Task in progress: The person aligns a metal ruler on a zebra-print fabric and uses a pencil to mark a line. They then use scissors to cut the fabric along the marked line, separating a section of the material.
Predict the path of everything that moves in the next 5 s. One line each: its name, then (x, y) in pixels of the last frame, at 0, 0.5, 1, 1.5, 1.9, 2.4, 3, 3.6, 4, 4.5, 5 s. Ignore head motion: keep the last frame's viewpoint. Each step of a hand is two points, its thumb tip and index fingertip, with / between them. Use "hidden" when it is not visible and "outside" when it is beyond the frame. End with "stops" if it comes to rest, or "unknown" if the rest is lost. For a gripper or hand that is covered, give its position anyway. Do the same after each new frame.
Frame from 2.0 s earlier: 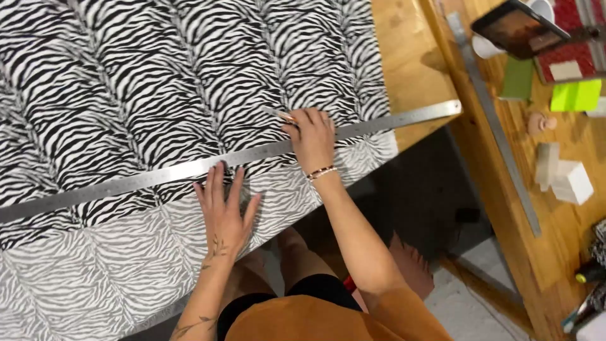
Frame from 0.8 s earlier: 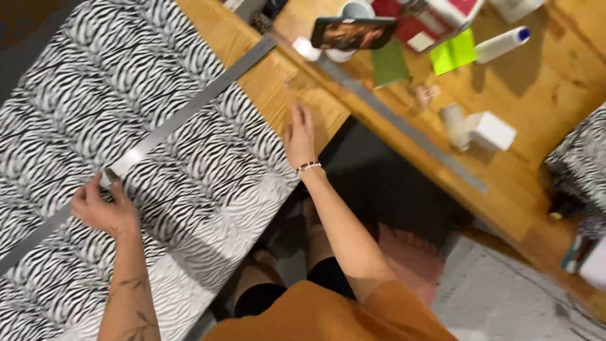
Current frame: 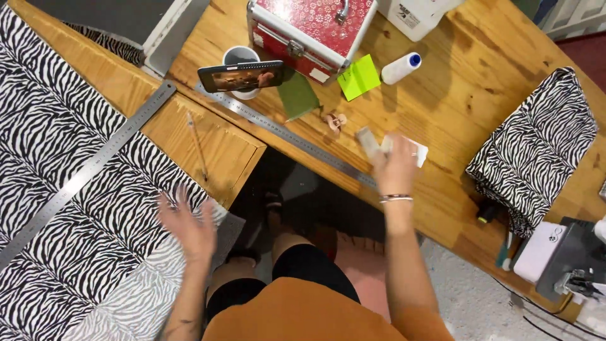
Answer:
translucent plastic pin case: (370, 146) (256, 192) (135, 243) (83, 258) (76, 261) (52, 266) (50, 258) (38, 248) stops
clear plastic case lid: hidden (262, 191) (146, 204) (111, 183) stops
left hand: (209, 201)/(183, 189) (247, 201)/(249, 176) (123, 260)/(110, 247) (59, 288)/(48, 275) (15, 302)/(18, 284) (42, 287)/(21, 276) (48, 277)/(22, 268) (77, 266)/(38, 267) (191, 230)/(159, 225) (195, 223)/(163, 223) (193, 227)/(166, 223)
right hand: (378, 157)/(389, 134) (258, 206)/(252, 188) (139, 222)/(125, 201) (88, 249)/(87, 240) (100, 245)/(103, 233) (59, 249)/(42, 253) (97, 211)/(93, 208) (126, 192)/(123, 193) (179, 201)/(174, 200) (191, 203)/(188, 200) (184, 206)/(181, 206)

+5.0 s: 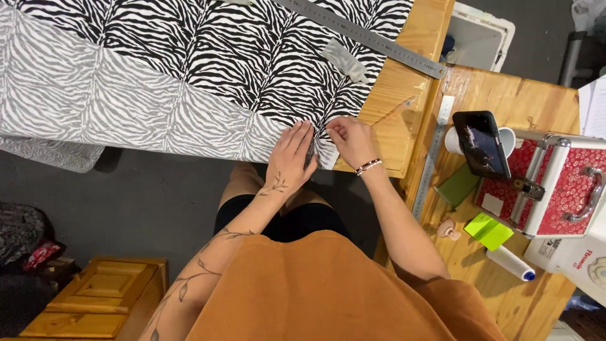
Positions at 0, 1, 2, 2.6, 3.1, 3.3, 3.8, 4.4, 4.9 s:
left hand: (316, 153)/(314, 128) (307, 140)/(310, 129) (279, 121)/(285, 122) (266, 125)/(253, 94) (255, 119)/(242, 94) (252, 118)/(240, 94) (246, 113)/(233, 90) (239, 110)/(230, 87) (244, 113)/(229, 87)
right hand: (329, 133)/(327, 130) (323, 138)/(322, 132) (293, 131)/(290, 124) (306, 94)/(306, 90) (272, 104)/(267, 98) (267, 102)/(264, 98) (253, 97)/(254, 96) (258, 108)/(258, 102) (263, 102)/(262, 100)

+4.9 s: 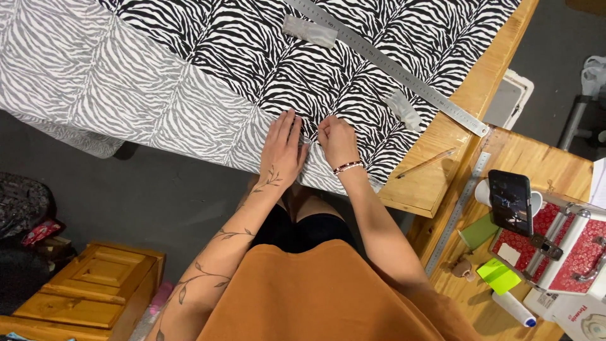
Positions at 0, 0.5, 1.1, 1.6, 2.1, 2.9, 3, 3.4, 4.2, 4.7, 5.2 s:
left hand: (308, 142)/(301, 118) (317, 147)/(301, 119) (311, 143)/(305, 126) (279, 134)/(280, 118) (275, 133)/(277, 115) (240, 114)/(239, 95) (245, 112)/(240, 89) (243, 106)/(234, 81) (251, 108)/(222, 70) (248, 104)/(223, 70) (245, 102)/(229, 75)
right hand: (321, 132)/(321, 130) (317, 129)/(316, 127) (311, 124)/(320, 117) (295, 124)/(298, 121) (278, 112)/(285, 109) (283, 102)/(282, 96) (277, 90)/(275, 85) (272, 90)/(272, 88) (255, 87)/(253, 86) (252, 82)/(250, 82) (256, 89)/(256, 88)

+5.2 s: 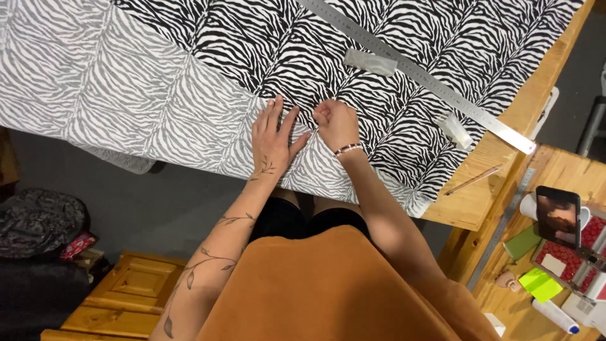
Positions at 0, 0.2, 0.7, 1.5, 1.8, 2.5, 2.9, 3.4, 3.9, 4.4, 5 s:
left hand: (310, 131)/(297, 107) (311, 133)/(299, 108) (311, 132)/(304, 108) (315, 136)/(305, 111) (314, 135)/(307, 113) (343, 157)/(332, 119) (352, 159)/(339, 120) (357, 162)/(343, 120) (364, 170)/(360, 135) (264, 126)/(257, 105) (267, 103)/(250, 73)
right hand: (315, 116)/(315, 115) (321, 122)/(320, 120) (320, 118)/(319, 118) (318, 112)/(316, 115) (309, 113)/(316, 109) (450, 151)/(453, 151) (392, 191)/(411, 166) (387, 196)/(408, 169) (411, 129)/(420, 126) (392, 118)/(398, 115) (278, 93)/(278, 92)

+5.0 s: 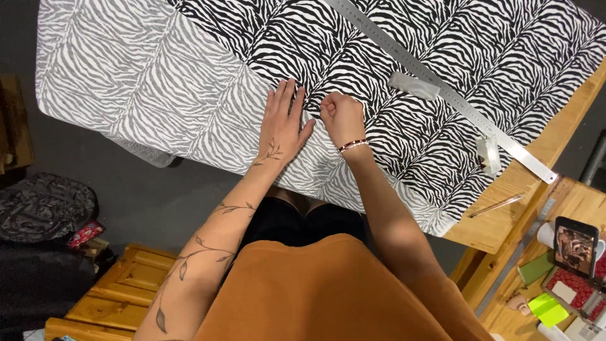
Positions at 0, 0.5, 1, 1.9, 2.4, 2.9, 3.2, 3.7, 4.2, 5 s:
left hand: (315, 118)/(304, 89) (321, 123)/(301, 85) (318, 119)/(299, 83) (315, 120)/(302, 90) (315, 116)/(304, 88) (314, 120)/(312, 91) (310, 119)/(308, 93) (289, 120)/(280, 96) (290, 121)/(283, 96) (289, 125)/(283, 99)
right hand: (323, 109)/(323, 107) (325, 106)/(324, 103) (318, 101)/(319, 99) (317, 99)/(317, 98) (315, 94)/(315, 93) (340, 116)/(345, 104) (324, 123)/(328, 115) (318, 111)/(324, 109) (317, 112)/(319, 109) (327, 95)/(325, 88)

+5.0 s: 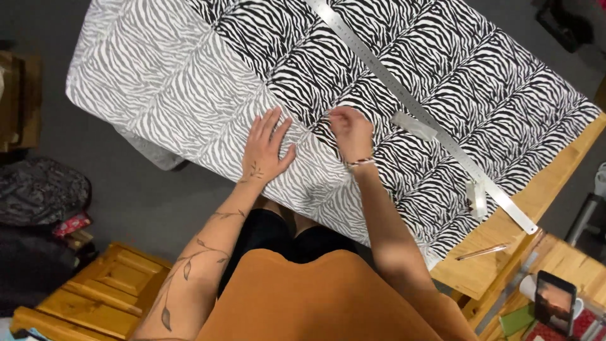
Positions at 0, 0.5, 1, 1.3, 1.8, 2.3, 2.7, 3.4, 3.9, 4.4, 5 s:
left hand: (294, 144)/(292, 120) (265, 87)/(261, 61) (277, 100)/(262, 61) (277, 104)/(265, 65) (278, 102)/(266, 67) (275, 100)/(267, 72) (275, 101)/(266, 71) (267, 91)/(246, 54) (246, 67)/(237, 36) (227, 44)/(209, 12) (238, 48)/(209, 7)
right hand: (333, 122)/(332, 116) (298, 90)/(298, 88) (288, 87)/(285, 84) (283, 86)/(283, 82) (285, 87)/(285, 87) (281, 79)/(281, 79) (274, 74)/(278, 71) (251, 63)/(260, 62) (258, 24)/(258, 24) (264, 31)/(259, 33) (241, 43)/(239, 43)

